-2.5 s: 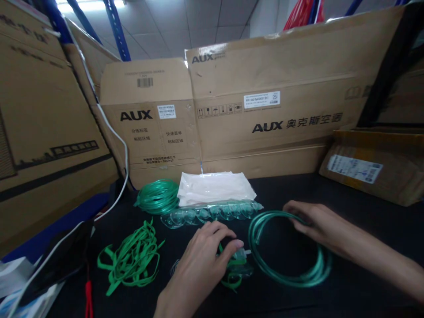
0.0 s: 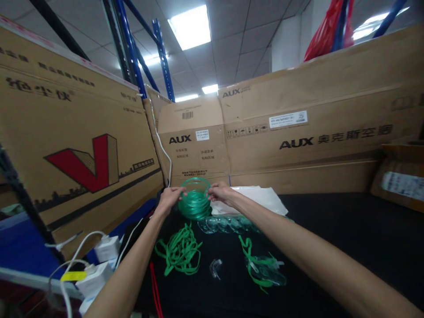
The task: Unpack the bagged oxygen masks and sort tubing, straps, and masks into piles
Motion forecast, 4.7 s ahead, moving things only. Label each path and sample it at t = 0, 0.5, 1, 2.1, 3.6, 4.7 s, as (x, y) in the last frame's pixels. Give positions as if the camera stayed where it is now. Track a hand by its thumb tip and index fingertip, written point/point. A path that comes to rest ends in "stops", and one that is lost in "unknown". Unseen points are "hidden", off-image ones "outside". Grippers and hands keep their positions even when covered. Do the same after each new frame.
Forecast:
coil of green oxygen tubing: (195, 190) (197, 199) stops
clear green oxygen mask: (268, 270) (268, 270) (270, 260) (285, 239) (301, 233) (295, 237)
green elastic strap: (252, 264) (252, 264) (258, 257) (280, 249) (288, 251) (284, 247)
left hand: (188, 186)/(186, 190) (213, 210)/(212, 210) (252, 244)/(262, 244) (271, 242)/(276, 247) (279, 249)/(284, 253) (281, 258)/(283, 263)
right hand: (202, 187)/(203, 187) (254, 214)/(249, 217) (270, 272)/(256, 240) (280, 249)/(266, 223) (294, 238)/(282, 218) (294, 249)/(275, 223)

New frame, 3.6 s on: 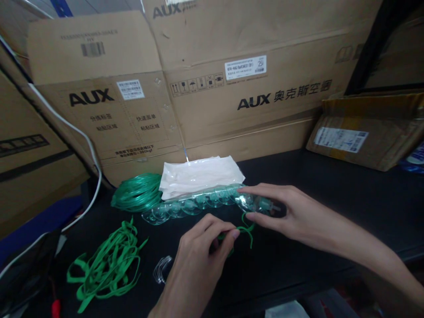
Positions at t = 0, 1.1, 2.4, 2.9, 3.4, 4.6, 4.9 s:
clear green oxygen mask: (255, 204) (250, 209) (258, 214) (237, 224) (232, 218) (227, 214) (229, 218)
green elastic strap: (242, 231) (239, 224) (117, 239) hidden hidden hidden hidden
left hand: (232, 232)/(238, 233) (236, 238)/(237, 244) (123, 236)/(117, 237) (232, 234)/(236, 236) (215, 210)/(227, 225) (217, 215)/(223, 215) (222, 220)/(226, 214)
right hand: (248, 215)/(237, 192) (248, 223)/(230, 199) (253, 230)/(238, 200) (236, 249)/(220, 218) (230, 225)/(218, 212) (220, 217)/(211, 201) (225, 217)/(210, 208)

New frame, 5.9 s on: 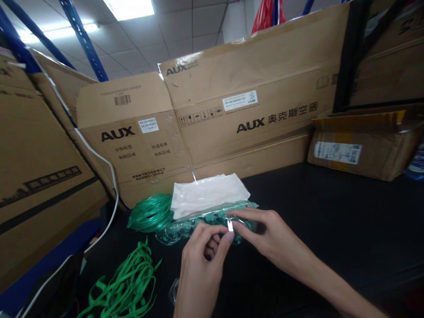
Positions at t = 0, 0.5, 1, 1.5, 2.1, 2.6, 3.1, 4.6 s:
clear green oxygen mask: (238, 231) (237, 234) (239, 234) (245, 246) (243, 243) (244, 242) (244, 242) (236, 230)
metal nose clip: (230, 227) (229, 228) (229, 227) (235, 234) (230, 242) (228, 240) (202, 235) hidden
left hand: (232, 233)/(231, 235) (231, 233)/(232, 238) (231, 233)/(233, 236) (233, 238)/(234, 228) (232, 248)/(236, 233) (230, 247)/(234, 230) (207, 239)/(206, 230) (229, 229)/(239, 230)
right hand: (232, 222)/(221, 215) (230, 229)/(219, 218) (231, 229)/(218, 231) (236, 232)/(229, 243) (238, 251)/(233, 235) (242, 249)/(236, 234) (247, 248)/(239, 228) (241, 237)/(226, 215)

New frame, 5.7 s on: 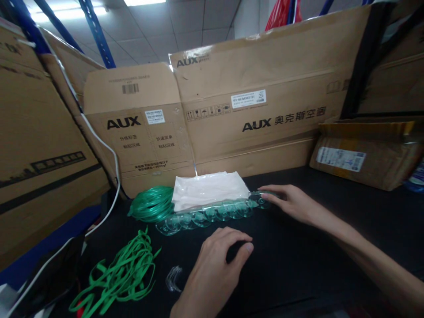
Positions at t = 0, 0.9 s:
clear green oxygen mask: (259, 200) (253, 207)
left hand: (250, 245)/(257, 244) (234, 211)/(239, 206)
right hand: (261, 195)/(256, 191) (254, 204)/(246, 202)

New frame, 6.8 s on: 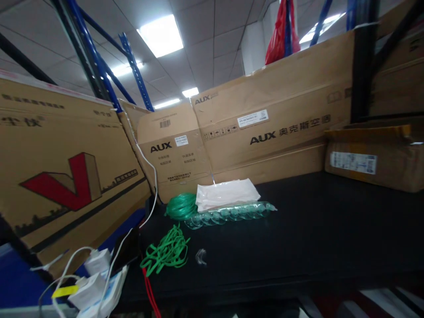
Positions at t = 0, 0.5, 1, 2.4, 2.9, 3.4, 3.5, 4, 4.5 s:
clear green oxygen mask: (267, 208) (267, 208) (267, 208) (278, 207) (276, 207) (280, 208) (280, 209) (284, 210) (293, 212)
nested stack of clear green masks: (207, 218) (207, 218) (207, 218) (219, 216) (218, 217) (219, 215) (219, 215) (220, 215) (222, 216)
nested stack of clear green masks: (247, 212) (247, 212) (247, 212) (256, 210) (254, 211) (254, 210) (255, 212) (263, 213) (270, 214)

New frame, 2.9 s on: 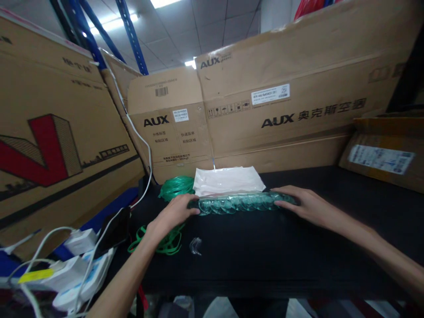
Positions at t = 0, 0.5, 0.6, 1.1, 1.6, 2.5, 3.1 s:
clear green oxygen mask: (282, 200) (285, 202) (286, 202) (290, 204) (301, 207) (260, 226) (248, 214)
nested stack of clear green masks: (256, 202) (257, 202) (258, 203) (267, 205) (274, 207) (221, 228) (220, 216)
left hand: (198, 210)/(200, 200) (224, 205)/(225, 197) (224, 204)/(225, 198) (224, 206)/(226, 199) (228, 207)/(229, 200) (201, 193)/(202, 194) (200, 213)/(193, 207)
right hand: (276, 201)/(269, 192) (254, 208)/(249, 193) (250, 210)/(247, 194) (248, 209)/(241, 196) (255, 208)/(248, 196) (217, 234)/(210, 208) (244, 217)/(240, 206)

